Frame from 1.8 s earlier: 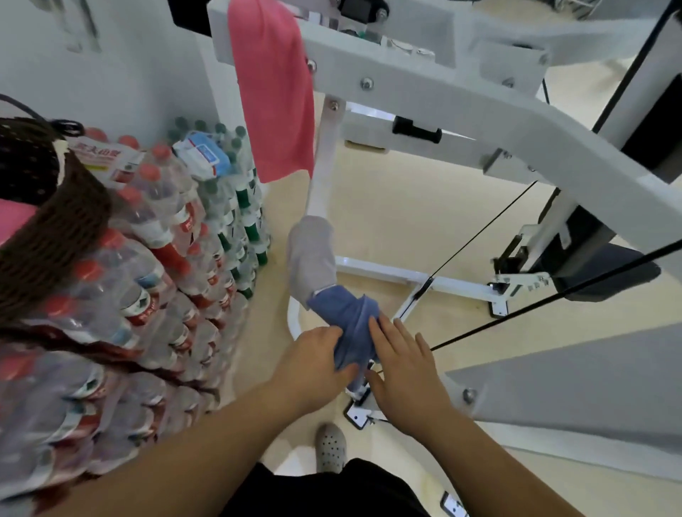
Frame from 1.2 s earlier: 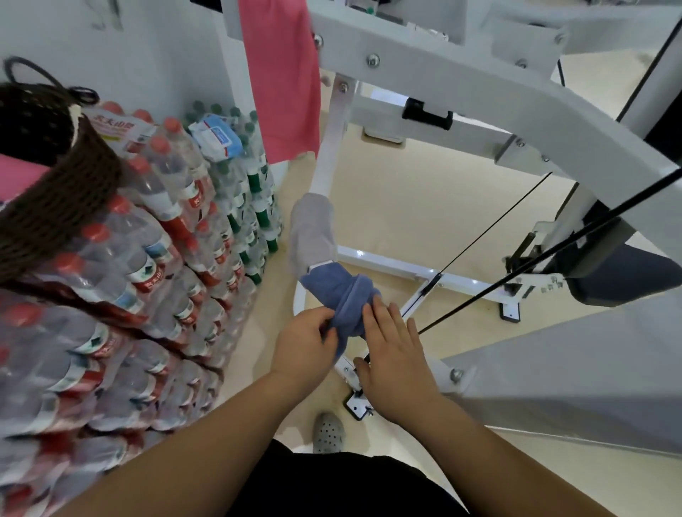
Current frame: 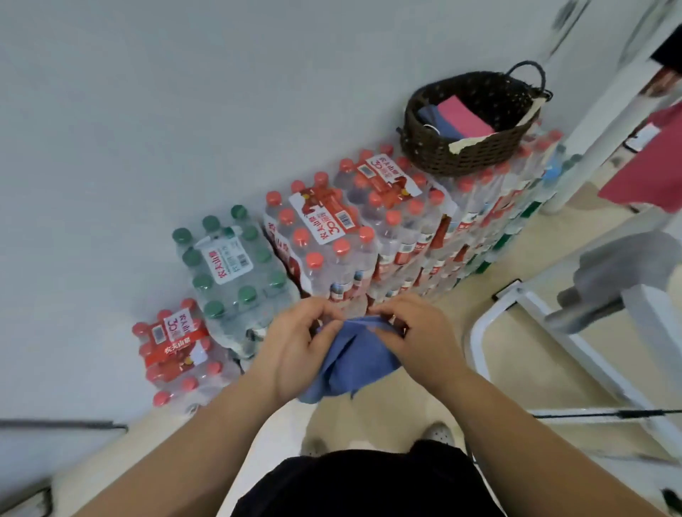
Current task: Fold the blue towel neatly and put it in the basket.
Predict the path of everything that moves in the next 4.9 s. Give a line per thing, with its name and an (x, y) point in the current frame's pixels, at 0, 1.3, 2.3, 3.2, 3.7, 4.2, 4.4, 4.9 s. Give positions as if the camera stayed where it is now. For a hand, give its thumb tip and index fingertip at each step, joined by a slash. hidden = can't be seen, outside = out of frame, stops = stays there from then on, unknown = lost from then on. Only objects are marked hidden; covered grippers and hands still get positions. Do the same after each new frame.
blue towel: (354, 358) (344, 326) (298, 251) (297, 223) (303, 216) (311, 218) stops
left hand: (336, 322)/(338, 327) (217, 339)/(228, 342) (201, 238)/(204, 246) (318, 206)/(291, 196) (340, 198)/(307, 178) (338, 199)/(307, 178) (316, 210)/(280, 194) (183, 284)/(183, 293)
right hand: (372, 321)/(374, 313) (424, 259)/(413, 262) (367, 180)/(369, 186) (343, 211)/(346, 180) (346, 182)/(352, 154) (371, 202)/(363, 169) (348, 207)/(337, 173) (231, 274)/(212, 239)

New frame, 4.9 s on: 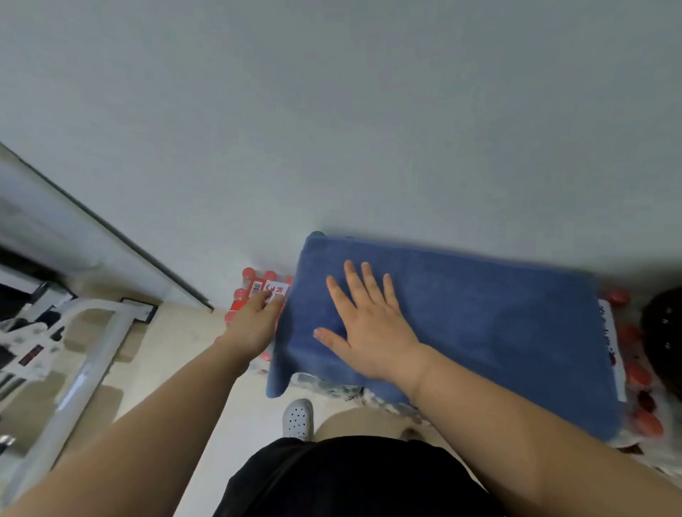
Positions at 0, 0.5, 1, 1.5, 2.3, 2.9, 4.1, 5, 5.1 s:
blue towel: (442, 330) (418, 324) (402, 319) (384, 314) (365, 309) (413, 318) (483, 330) (498, 337) (511, 341)
left hand: (282, 295)/(281, 294) (285, 293)/(290, 308) (273, 302)/(279, 296) (260, 303)/(280, 266) (219, 321)/(224, 320) (298, 332)/(305, 314) (572, 408)/(588, 382) (512, 347)/(512, 353) (459, 331)/(455, 325)
right hand: (319, 330)/(332, 275) (294, 321)/(315, 275) (275, 320)/(300, 276) (263, 261)/(278, 241) (255, 231)/(275, 213) (314, 227)/(328, 212) (557, 301)/(555, 253) (516, 317)/(532, 273) (503, 326)/(515, 284)

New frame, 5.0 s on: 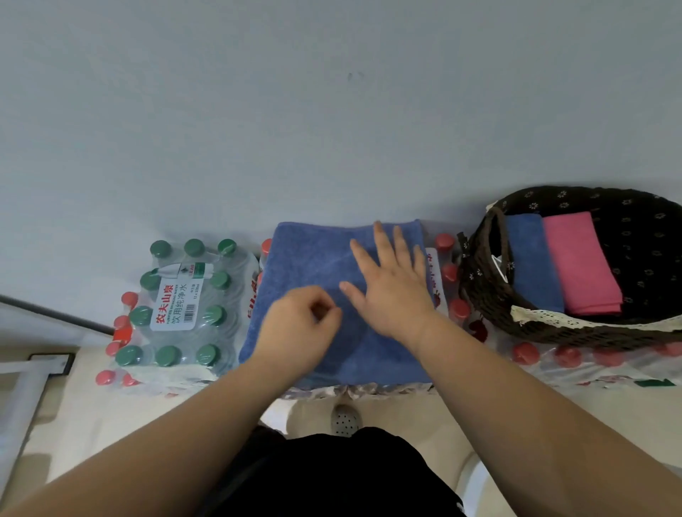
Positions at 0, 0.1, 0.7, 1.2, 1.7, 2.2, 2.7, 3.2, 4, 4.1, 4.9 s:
blue towel: (341, 304) (345, 305) (344, 301) (273, 314) (191, 312) (191, 311) (193, 316) (202, 317) (214, 320) (212, 320) (168, 393)
left hand: (333, 311)/(331, 317) (289, 308)/(284, 303) (262, 346)/(246, 350) (196, 352)/(185, 356) (100, 346)/(86, 339) (274, 372)/(255, 352) (254, 362)/(238, 360) (269, 418)/(256, 412) (182, 277)/(175, 243) (175, 273)/(165, 252) (75, 359)/(56, 364)
right hand: (344, 282)/(355, 237) (337, 293)/(348, 250) (246, 275)/(272, 257) (178, 274)/(209, 232) (122, 294)/(143, 254) (287, 307)/(292, 292) (290, 302)/(279, 290) (296, 290)/(301, 277) (284, 263)/(283, 260) (285, 262)/(279, 252) (291, 344)/(269, 344)

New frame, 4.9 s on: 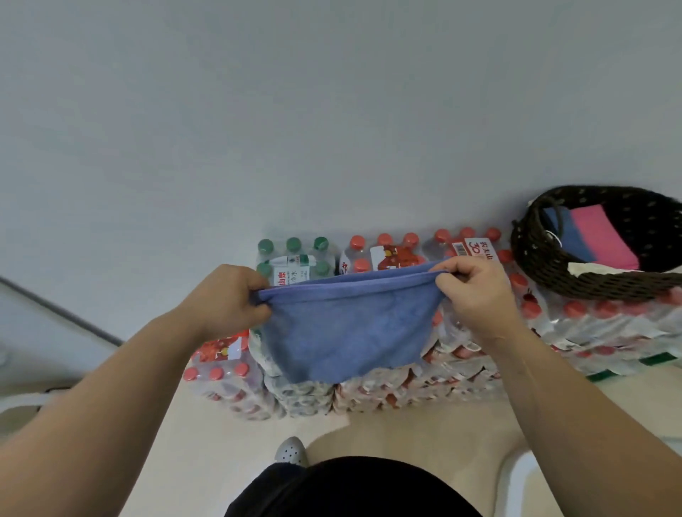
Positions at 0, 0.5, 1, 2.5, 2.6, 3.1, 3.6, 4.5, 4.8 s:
blue towel: (347, 323) (401, 378) (410, 388) (406, 375) (398, 377) (347, 335) (341, 304) (343, 277) (342, 286)
left hand: (261, 308)/(248, 311) (299, 380)/(288, 385) (295, 359)/(294, 376) (298, 354)/(302, 361) (284, 349)/(293, 355) (258, 294)/(258, 296) (274, 256)/(275, 255) (265, 245)/(268, 245) (262, 302)/(264, 310)
right hand: (441, 278)/(429, 276) (500, 333)/(499, 336) (507, 325)/(506, 331) (511, 335)/(499, 308) (505, 334)/(495, 306) (439, 291)/(427, 284) (408, 261)/(405, 257) (427, 218)/(421, 234) (415, 283)/(413, 291)

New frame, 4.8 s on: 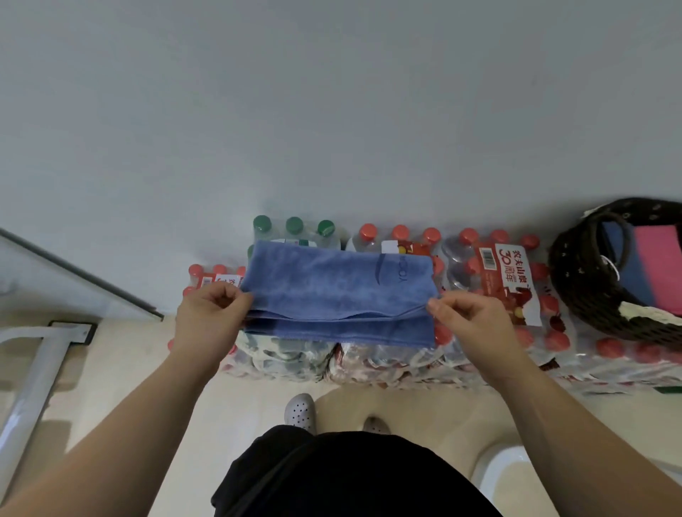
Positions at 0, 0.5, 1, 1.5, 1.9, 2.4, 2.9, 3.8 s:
blue towel: (341, 293) (341, 296) (340, 295) (341, 294) (343, 294) (344, 292) (389, 291) (399, 296)
left hand: (247, 298)/(247, 309) (257, 314)/(253, 308) (329, 300)/(311, 252) (312, 301)/(303, 254) (283, 299)/(273, 259) (277, 293)/(271, 248) (362, 286)/(376, 226) (449, 315)/(429, 269)
right hand: (428, 304)/(425, 312) (408, 312)/(430, 338) (346, 294)/(378, 253) (330, 297)/(364, 252) (311, 298)/(347, 256) (311, 296)/(345, 255) (405, 279)/(427, 250) (449, 308)/(450, 268)

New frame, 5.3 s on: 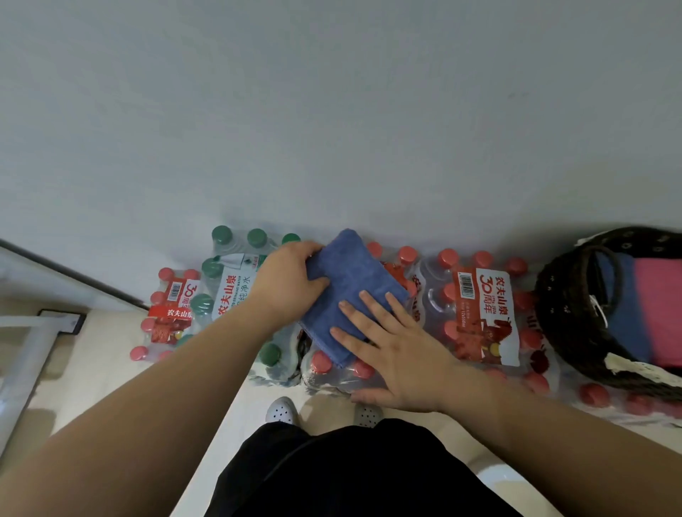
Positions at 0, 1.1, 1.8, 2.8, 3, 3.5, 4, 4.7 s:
blue towel: (346, 293) (370, 315) (373, 313) (385, 323) (420, 302) outside outside outside
left hand: (325, 278)/(328, 264) (408, 365)/(388, 306) (398, 382)/(375, 325) (397, 324)/(384, 304) (435, 298)/(419, 270) outside outside (668, 358)/(680, 333)
right hand: (351, 391)/(337, 325) (409, 343)/(390, 295) (386, 332)/(385, 279) (397, 335)/(417, 274) (426, 293)/(459, 245) outside outside outside

